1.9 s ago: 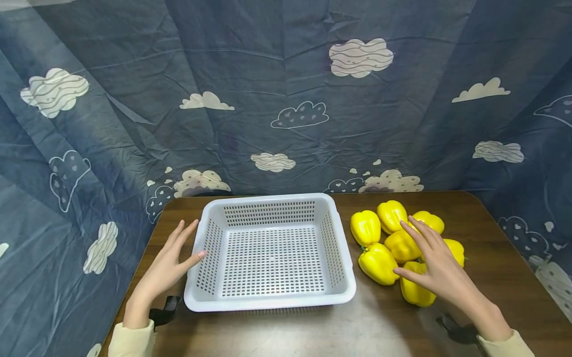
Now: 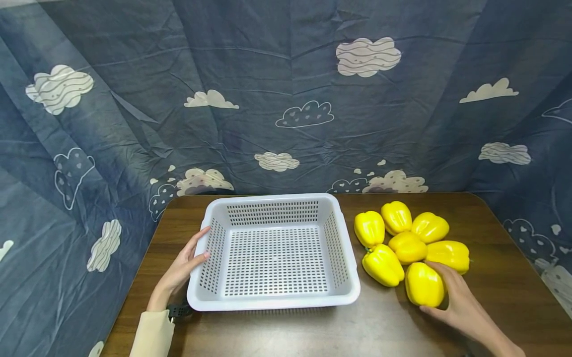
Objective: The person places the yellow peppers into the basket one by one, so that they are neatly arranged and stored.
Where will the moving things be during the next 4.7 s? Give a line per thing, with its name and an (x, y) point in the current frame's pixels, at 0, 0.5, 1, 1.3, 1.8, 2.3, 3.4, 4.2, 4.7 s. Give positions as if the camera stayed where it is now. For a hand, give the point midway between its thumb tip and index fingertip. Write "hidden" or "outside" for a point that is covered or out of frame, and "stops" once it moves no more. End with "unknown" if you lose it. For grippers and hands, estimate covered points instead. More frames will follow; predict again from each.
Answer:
yellow bell pepper: (425, 285) (423, 272) (392, 249) (366, 238) (335, 233) (304, 228) (257, 224) (239, 230) (234, 232)
right hand: (430, 283) (427, 271) (399, 247) (374, 236) (344, 231) (313, 227) (266, 223) (247, 228) (242, 231)

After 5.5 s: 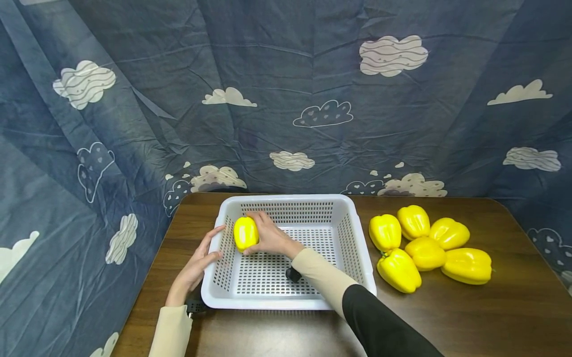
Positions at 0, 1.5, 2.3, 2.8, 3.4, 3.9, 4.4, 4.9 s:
right hand: (254, 231) (262, 225) (280, 217) (294, 219) (325, 225) (352, 228) (371, 235) (381, 241)

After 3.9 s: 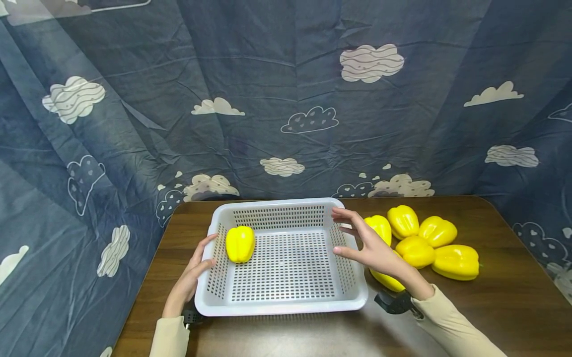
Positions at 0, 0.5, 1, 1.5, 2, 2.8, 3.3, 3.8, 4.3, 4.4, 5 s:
yellow bell pepper: (389, 274) (389, 274) (389, 274) (389, 274) (389, 274) (388, 274) (383, 275) (384, 276) (383, 261) (381, 258) (369, 240)
right hand: (340, 228) (359, 235) (370, 241) (383, 247) (392, 255) (391, 271) (388, 272) (387, 272) (389, 257) (389, 254) (379, 236)

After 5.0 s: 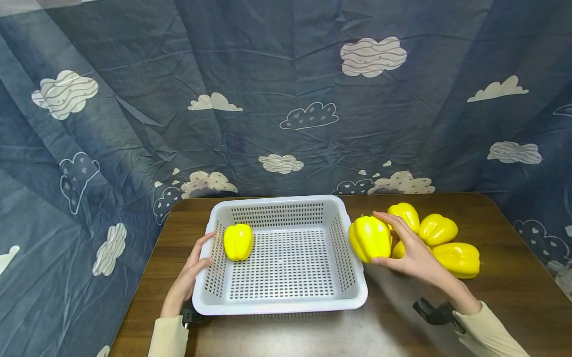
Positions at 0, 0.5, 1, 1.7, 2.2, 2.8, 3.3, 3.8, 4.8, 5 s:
yellow bell pepper: (370, 239) (346, 231) (323, 225) (291, 225) (277, 224) (268, 227) (267, 233) (266, 236) stops
right hand: (379, 235) (355, 227) (332, 220) (300, 221) (285, 221) (276, 223) (275, 229) stops

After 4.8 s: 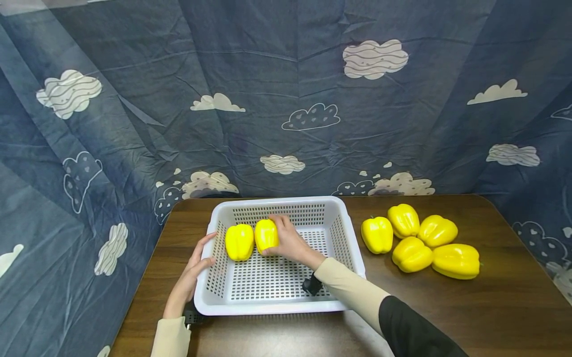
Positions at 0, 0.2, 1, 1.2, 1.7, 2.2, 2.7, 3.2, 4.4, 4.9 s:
right hand: (274, 233) (274, 232) (282, 217) (289, 212) (311, 205) (339, 205) (365, 210) (379, 217) (379, 227) (377, 228)

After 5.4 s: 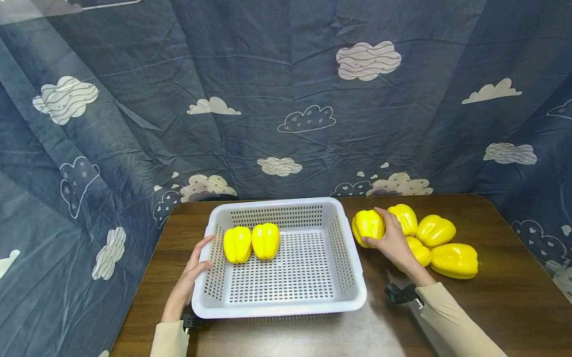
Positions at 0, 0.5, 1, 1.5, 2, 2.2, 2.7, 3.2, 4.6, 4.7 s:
yellow bell pepper: (368, 228) (369, 221) (362, 213) (339, 213) (318, 214) (311, 215) (301, 219) (295, 224) (291, 240) (291, 240)
right hand: (377, 222) (379, 213) (371, 205) (350, 206) (329, 206) (321, 208) (311, 212) (304, 216) (299, 230) (300, 230)

